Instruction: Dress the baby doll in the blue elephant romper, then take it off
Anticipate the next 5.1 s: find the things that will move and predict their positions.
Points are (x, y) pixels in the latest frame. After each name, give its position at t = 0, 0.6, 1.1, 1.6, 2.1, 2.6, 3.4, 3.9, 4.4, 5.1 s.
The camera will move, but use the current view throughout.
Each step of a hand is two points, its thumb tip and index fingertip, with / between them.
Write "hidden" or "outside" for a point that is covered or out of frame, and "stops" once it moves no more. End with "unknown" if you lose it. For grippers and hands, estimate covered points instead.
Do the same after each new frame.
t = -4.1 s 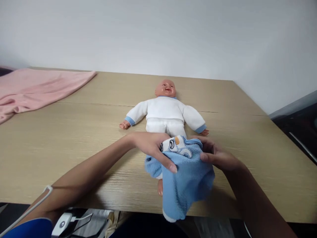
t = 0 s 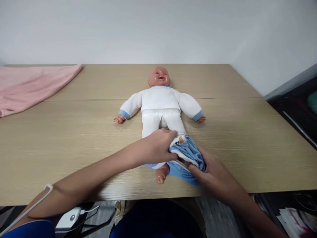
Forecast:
blue elephant romper: (183, 159) (183, 166) (186, 165) (181, 160) (181, 156) (174, 151) (171, 151) (169, 141) (171, 143) (164, 133)
left hand: (174, 153)/(174, 145) (173, 156)/(177, 143) (178, 161)/(178, 143) (180, 156)/(178, 139) (180, 161)/(180, 141) (174, 152)/(172, 150) (167, 151)/(162, 136) (154, 133)/(152, 135) (156, 137)/(151, 138) (152, 112)/(152, 117)
right hand: (187, 160)/(181, 149) (186, 176)/(185, 170) (191, 170)/(193, 159) (186, 164)/(192, 157) (186, 162)/(195, 146) (187, 154)/(188, 151) (195, 151)/(191, 143) (179, 118)/(181, 119) (180, 124)/(181, 125) (174, 111)/(177, 115)

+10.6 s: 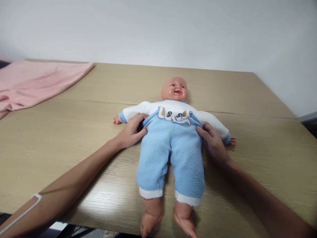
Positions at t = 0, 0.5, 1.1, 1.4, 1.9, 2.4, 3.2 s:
left hand: (148, 127)/(149, 125) (146, 117)/(145, 117) (145, 117)/(143, 118) (145, 118)/(143, 118) (143, 120)/(142, 120) (131, 120)/(133, 117) (142, 103)/(141, 108)
right hand: (195, 125)/(194, 129) (196, 123)/(197, 125) (157, 99)/(153, 97) (144, 111)/(132, 106) (140, 103)/(133, 99) (154, 109)/(141, 105) (157, 101)/(162, 101)

